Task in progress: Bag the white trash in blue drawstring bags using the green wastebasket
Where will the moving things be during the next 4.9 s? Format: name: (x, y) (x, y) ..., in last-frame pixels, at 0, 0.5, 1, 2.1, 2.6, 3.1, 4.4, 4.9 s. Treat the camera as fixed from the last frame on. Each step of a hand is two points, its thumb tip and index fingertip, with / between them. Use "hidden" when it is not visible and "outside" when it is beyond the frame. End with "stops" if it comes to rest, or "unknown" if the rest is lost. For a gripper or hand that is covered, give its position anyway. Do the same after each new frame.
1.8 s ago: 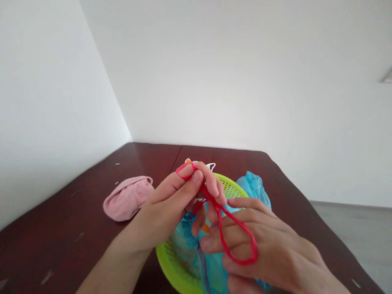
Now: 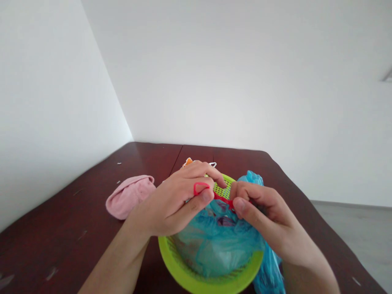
filled blue drawstring bag: (217, 241) (214, 230) (214, 230) (215, 233) (200, 225) (216, 208) (260, 112) (241, 140)
left hand: (216, 194)/(206, 212) (184, 192)/(187, 208) (164, 204)/(167, 223) (145, 219)/(136, 230) outside/(195, 243) (213, 221)/(214, 169) (148, 227)/(159, 205) (154, 217)/(164, 217)
right hand: (232, 197)/(251, 220) (255, 186)/(261, 206) (272, 216)/(280, 230) (301, 225)/(302, 240) (195, 240)/(193, 203) (209, 186)/(200, 186) (288, 113)/(286, 108) unknown

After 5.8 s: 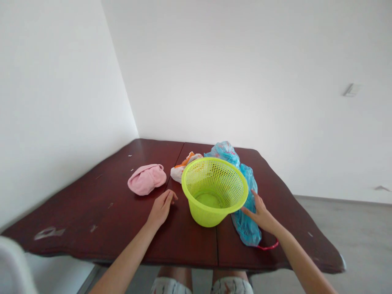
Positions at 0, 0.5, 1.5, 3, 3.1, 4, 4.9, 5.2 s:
empty blue drawstring bag: (247, 211) (249, 205) (272, 268) outside outside (266, 200) (282, 194) (266, 228)
pink cloth: (147, 180) (147, 180) (147, 180) (147, 180) (147, 180) (147, 180) (175, 154) (186, 143)
left hand: (174, 192)/(175, 201) (175, 194)/(176, 203) outside/(227, 252) (195, 242)/(198, 239) (200, 270)/(202, 243) (216, 112)/(213, 81) unknown
right hand: (242, 206)/(250, 189) (250, 216)/(251, 215) (218, 279)/(228, 252) (268, 234)/(262, 224) (271, 225)/(262, 217) unknown

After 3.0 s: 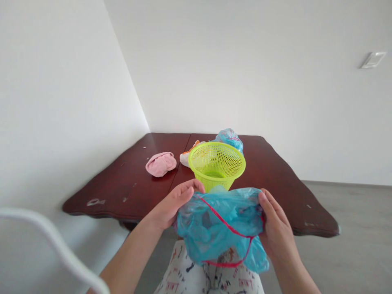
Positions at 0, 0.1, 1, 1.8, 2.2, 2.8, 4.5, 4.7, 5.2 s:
empty blue drawstring bag: (222, 229) (224, 229) (234, 146) (269, 163) (257, 191) stops
pink cloth: (161, 164) (161, 164) (161, 164) (181, 140) (191, 129) (216, 156) hidden hidden (213, 172)
green plastic wastebasket: (216, 167) (216, 167) (216, 167) (216, 167) (216, 167) (215, 174) stops
left hand: (196, 189)/(200, 194) (198, 200)/(203, 195) (201, 93)/(198, 70) unknown

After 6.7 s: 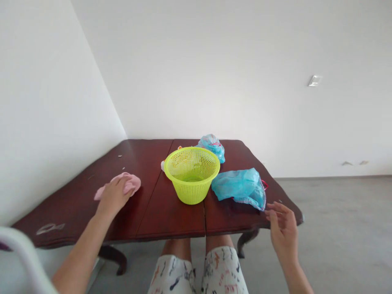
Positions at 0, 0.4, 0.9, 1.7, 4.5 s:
empty blue drawstring bag: (241, 187) (241, 187) (239, 194) outside (187, 161)
pink cloth: (122, 185) (121, 186) (114, 188) stops
left hand: (134, 186)/(132, 178) (143, 202)/(141, 190) (213, 268)/(210, 236) (182, 266)/(182, 255) (161, 143)/(158, 140)
right hand: (269, 210)/(273, 204) (257, 205)/(261, 197) (252, 206)/(261, 216) (238, 249)/(252, 254) unknown

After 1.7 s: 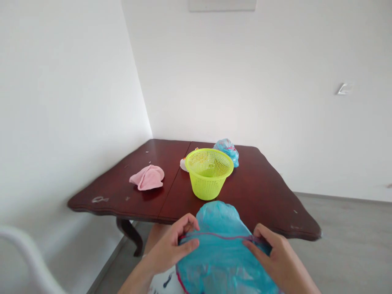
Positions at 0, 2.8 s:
empty blue drawstring bag: (222, 252) (206, 158)
left hand: (199, 237)/(197, 232) (186, 142)/(183, 139)

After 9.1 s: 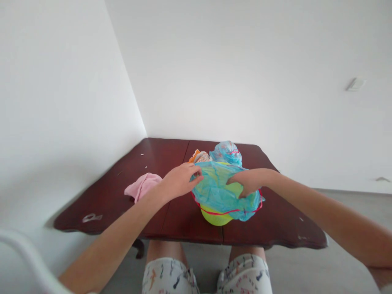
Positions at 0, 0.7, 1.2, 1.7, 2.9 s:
left hand: (202, 177)/(200, 178) (209, 174)/(204, 167) (210, 174)/(208, 172) (200, 199)/(200, 200) (194, 205)/(198, 197)
right hand: (238, 195)/(229, 182) (238, 180)/(239, 166) (246, 174)/(243, 173) (260, 203)/(255, 198) (255, 217)/(249, 216)

